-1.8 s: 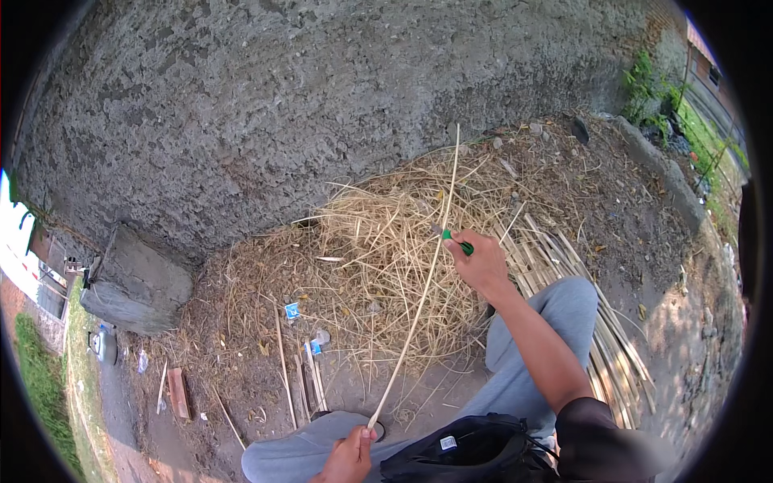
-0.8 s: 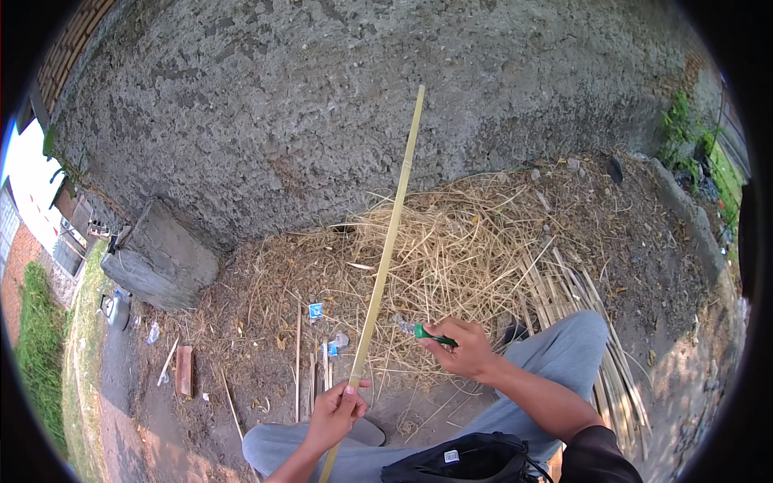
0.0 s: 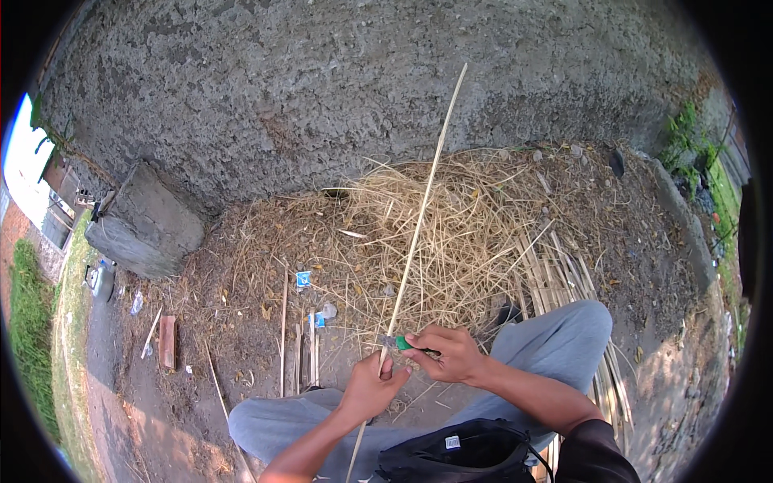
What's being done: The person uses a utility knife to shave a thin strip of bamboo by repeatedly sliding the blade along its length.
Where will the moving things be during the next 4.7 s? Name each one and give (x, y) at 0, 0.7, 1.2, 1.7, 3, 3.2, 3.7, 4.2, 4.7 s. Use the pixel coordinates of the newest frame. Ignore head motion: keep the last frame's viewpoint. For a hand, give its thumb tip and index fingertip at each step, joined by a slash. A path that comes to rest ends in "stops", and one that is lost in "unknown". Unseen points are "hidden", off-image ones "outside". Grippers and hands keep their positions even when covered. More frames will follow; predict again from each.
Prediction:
long thin bamboo strip: (401, 292) (402, 297) (407, 285) (423, 304) (404, 291) stops
green utility knife: (412, 347) (410, 344) (413, 334) (499, 251) (412, 353) (412, 354) (411, 346) (415, 334) (418, 330)
left hand: (411, 371)/(386, 376) (388, 375)/(380, 373) (390, 381)/(381, 377) (383, 398)/(375, 399) (395, 372)/(388, 375) (392, 373)/(386, 374) (390, 372)/(383, 375) (392, 374)/(385, 373) (394, 380)/(387, 377)
right hand: (409, 355)/(410, 341) (410, 352)/(412, 341) (412, 344)/(414, 332) (492, 250)/(496, 250) (411, 363)/(412, 351) (411, 365)/(413, 354) (411, 355)/(413, 345) (413, 344)/(415, 332) (417, 338)/(419, 328)

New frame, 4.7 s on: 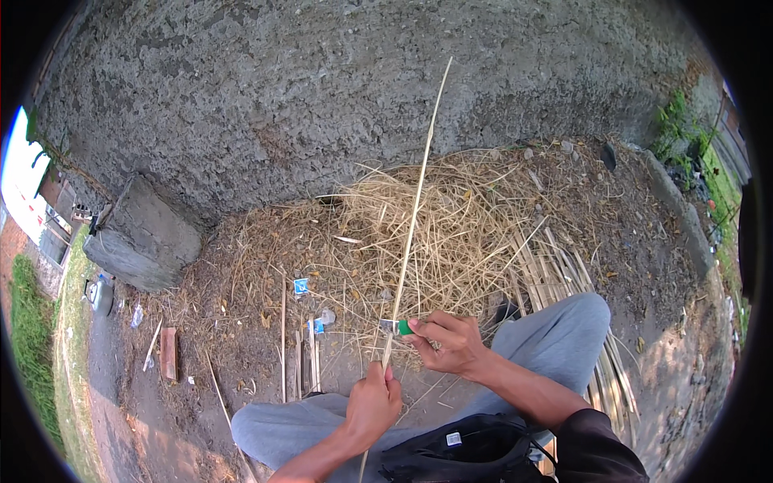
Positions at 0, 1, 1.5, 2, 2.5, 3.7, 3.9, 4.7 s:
long thin bamboo strip: (400, 290) (397, 301) (412, 279) (407, 275) (409, 277) (421, 326) (417, 337) (398, 335)
green utility knife: (414, 328) (429, 322) (419, 344) (416, 332) (420, 328) (475, 248) (482, 246) (460, 278)
left hand: (393, 380)/(385, 377) (370, 398)/(359, 401) (393, 386)/(382, 389) (393, 385)/(383, 385) (393, 384)/(385, 380) (360, 456)/(355, 455) (349, 470)/(344, 466) (342, 461)/(337, 458)
right hand: (413, 337)/(415, 326) (420, 328)/(428, 322) (413, 355)/(421, 343) (413, 344)/(416, 328) (418, 336)/(422, 326) (467, 253)/(472, 250) (475, 245)/(480, 243) (454, 281)/(460, 278)

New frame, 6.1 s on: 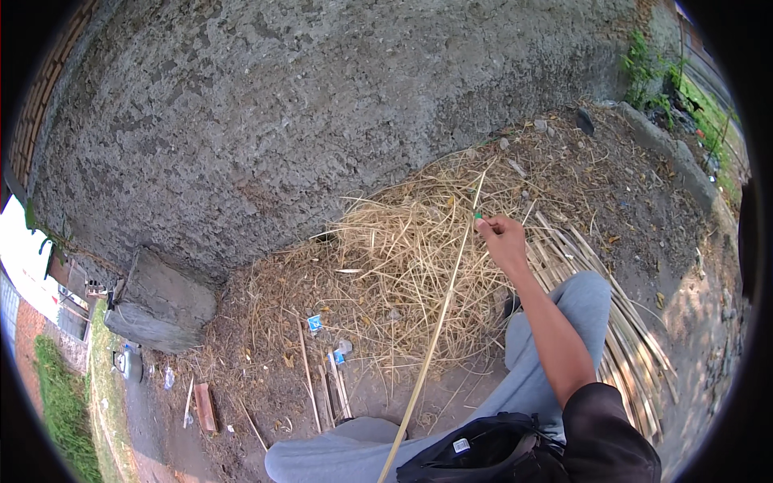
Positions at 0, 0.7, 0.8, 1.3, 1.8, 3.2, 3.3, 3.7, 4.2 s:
long thin bamboo strip: (428, 360) (402, 354) (402, 354) (411, 346) (425, 324) (422, 324) (413, 328) (416, 328) (429, 322)
green utility knife: (486, 223) (447, 289) (449, 289) (455, 293) (458, 291) (451, 294) (441, 296) (447, 295) (458, 292)
left hand: outside outside outside (313, 476)/(301, 468) (301, 425)/(326, 412) (360, 424)/(367, 415) (353, 416)/(362, 407) (355, 412)/(368, 406) (365, 423)/(374, 421)
right hand: (482, 226)/(486, 233) (428, 282)/(426, 290) (430, 279)/(428, 288) (435, 285)/(435, 295) (439, 282)/(438, 290) (427, 291)/(427, 300) (424, 291)/(423, 300) (429, 288)/(428, 298) (436, 284)/(433, 294)

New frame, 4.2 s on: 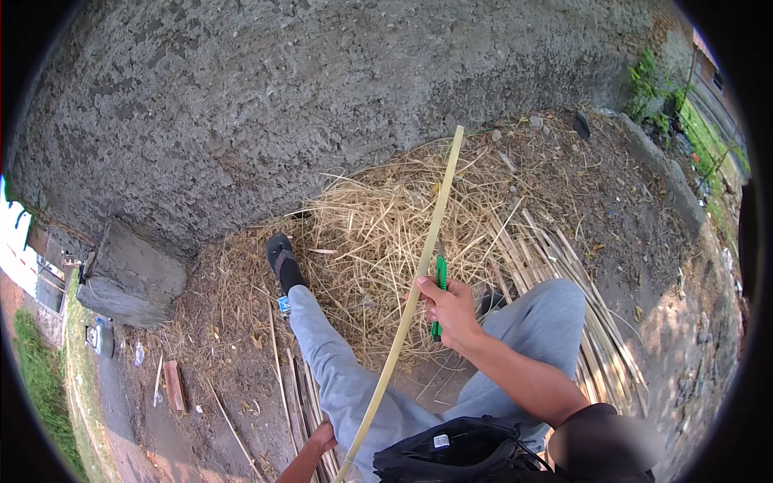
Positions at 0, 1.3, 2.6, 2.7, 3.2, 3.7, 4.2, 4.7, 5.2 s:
long thin bamboo strip: (406, 321) (408, 316) (407, 316) (402, 318) (373, 317) (372, 320) (371, 313) (362, 330) (367, 343)
green utility knife: (440, 291) (440, 294) (447, 282) (447, 282) (456, 274) (427, 273) (405, 293) (396, 337) (409, 321)
left hand: (334, 414)/(343, 411) (335, 399)/(349, 395) (303, 425)/(296, 421) (317, 431)/(303, 418) (266, 423)/(260, 412) (325, 434)/(308, 409) (369, 348)/(382, 348) (358, 354)/(374, 363) (364, 353)/(372, 365)
right hand: (416, 280)/(412, 291) (417, 283)/(413, 291) (428, 268)/(423, 276) (429, 265)/(424, 273) (438, 256)/(425, 265) (412, 259)/(397, 251) (388, 283)/(383, 281) (378, 345)/(389, 330) (400, 321)/(404, 321)

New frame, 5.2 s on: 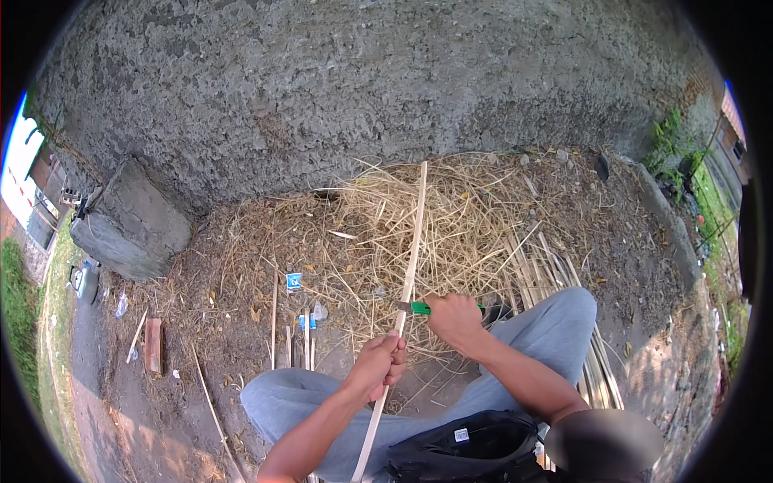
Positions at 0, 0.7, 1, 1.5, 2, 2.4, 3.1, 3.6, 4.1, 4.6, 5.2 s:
long thin bamboo strip: (400, 324) (404, 319) (402, 325) (401, 325) (403, 322) (403, 320) (399, 330) (398, 336) (402, 340) (397, 329) (401, 332)
green utility knife: (441, 309) (448, 304) (442, 306) (439, 297) (456, 306) (437, 322) (430, 326) (431, 318) (438, 310) (431, 315) (438, 302)
left hand: (395, 334)/(402, 347) (397, 342)/(401, 359) (394, 344)/(395, 362) (393, 353)/(389, 371) (393, 352)/(400, 371) (395, 349)/(409, 360) (391, 349)/(396, 371) stops
right hand: (432, 308)/(435, 309) (445, 298)/(445, 298) (436, 303)/(437, 304) (438, 289)/(439, 291) (449, 304)/(446, 298) (432, 325)/(430, 321) (424, 324)/(427, 325) (430, 312)/(431, 312) (434, 308)/(435, 309) (431, 309)/(433, 310) (432, 302)/(433, 303)

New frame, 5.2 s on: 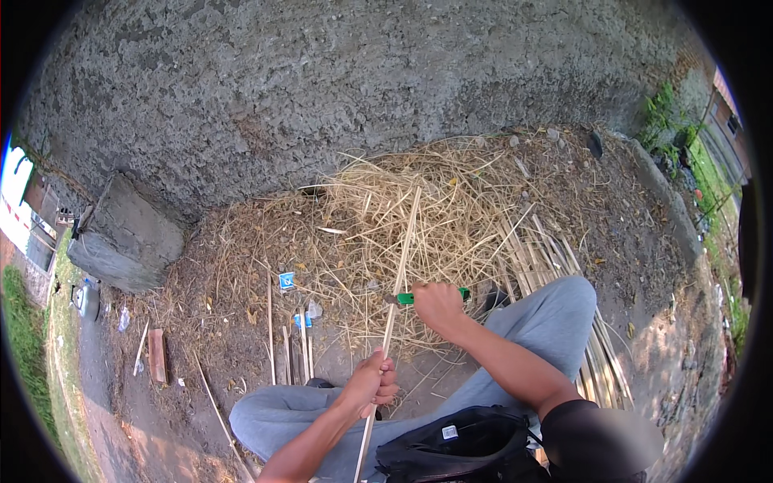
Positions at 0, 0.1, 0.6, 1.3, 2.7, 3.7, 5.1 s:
long thin bamboo strip: (389, 330) (387, 329) (384, 336) (386, 330) (385, 329) (370, 392) (373, 336)
green utility knife: (428, 296) (426, 296) (423, 303) (424, 309) (427, 295) (443, 280) (417, 317)
left hand: (380, 347)/(383, 370) (379, 346)/(382, 369) (377, 353)/(380, 375) (376, 350)/(378, 376) (377, 351)/(381, 375) (353, 424)/(353, 448) (357, 384)/(371, 398)
right hand: (421, 295)/(422, 296) (418, 297)/(420, 298) (418, 309)/(418, 304) (421, 306)/(422, 305) (422, 295)/(422, 296) (438, 279)/(439, 282) (410, 316)/(412, 313)

